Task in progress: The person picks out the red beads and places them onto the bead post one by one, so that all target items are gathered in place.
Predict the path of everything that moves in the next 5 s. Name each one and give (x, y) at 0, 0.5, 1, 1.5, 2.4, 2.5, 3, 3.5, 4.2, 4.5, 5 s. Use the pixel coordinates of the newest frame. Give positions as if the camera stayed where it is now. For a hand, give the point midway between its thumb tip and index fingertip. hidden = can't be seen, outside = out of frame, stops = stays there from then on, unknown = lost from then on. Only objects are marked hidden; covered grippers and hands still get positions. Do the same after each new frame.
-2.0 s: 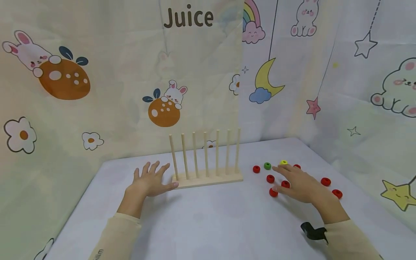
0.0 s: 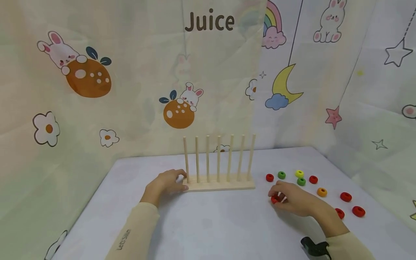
red bead: (276, 199) (260, 187) (238, 181) (222, 168) (194, 145) (191, 141) (186, 135) (187, 142) (189, 179) stops
right hand: (273, 204) (258, 192) (238, 185) (222, 172) (193, 147) (191, 143) (184, 136) (184, 136) (196, 146) (202, 155) (225, 158)

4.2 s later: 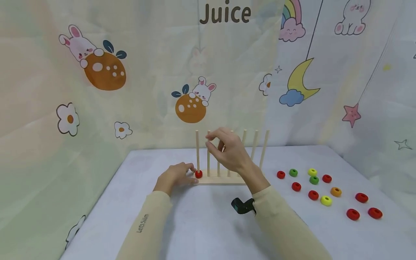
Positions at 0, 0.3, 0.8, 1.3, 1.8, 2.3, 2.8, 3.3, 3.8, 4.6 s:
red bead: (296, 186) (296, 186) (296, 186) (296, 186) (296, 186) (296, 186) (296, 186) (296, 186) (296, 183) (291, 174)
right hand: (208, 142) (214, 152) (237, 156) (257, 163) (270, 169) (280, 172) (288, 177) (293, 182) (294, 188) (286, 176)

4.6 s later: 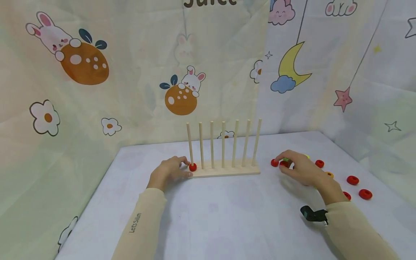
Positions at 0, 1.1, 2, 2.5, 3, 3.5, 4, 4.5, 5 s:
red bead: (284, 165) (258, 156) (229, 147) (217, 143) (206, 136) (193, 127) (189, 124) (188, 125) (191, 164)
right hand: (280, 166) (258, 161) (230, 150) (217, 146) (207, 139) (193, 128) (187, 125) (185, 123) (188, 129)

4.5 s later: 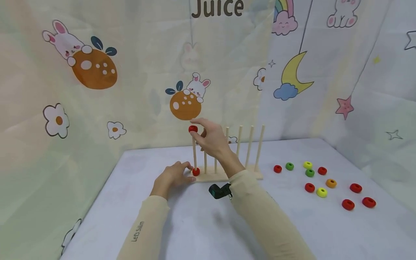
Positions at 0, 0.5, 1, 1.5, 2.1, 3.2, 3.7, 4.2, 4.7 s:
red bead: (193, 129) (196, 168) stops
right hand: (191, 128) (194, 133) (211, 149) (229, 157) (248, 160) (271, 160) (270, 165) (272, 169) (274, 172)

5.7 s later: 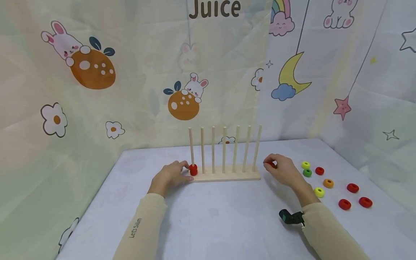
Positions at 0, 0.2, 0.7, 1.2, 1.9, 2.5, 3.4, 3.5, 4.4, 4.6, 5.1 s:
red bead: (270, 165) (268, 164) (258, 163) (247, 161) (229, 154) (215, 150) (199, 136) (198, 134) (192, 125) (191, 128) (193, 164)
right hand: (267, 165) (264, 165) (256, 166) (246, 164) (228, 157) (214, 153) (198, 138) (198, 136) (191, 127) (190, 129) (194, 136)

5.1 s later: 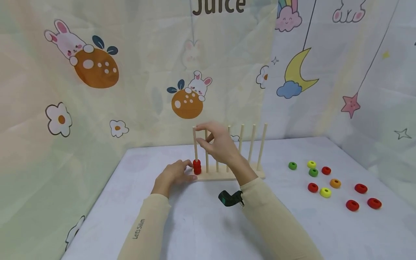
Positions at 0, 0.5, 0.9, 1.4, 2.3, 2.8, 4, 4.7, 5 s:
right hand: (197, 135) (217, 150) (235, 157) (258, 162) (288, 161) (303, 165) (309, 180) (310, 188) (310, 187)

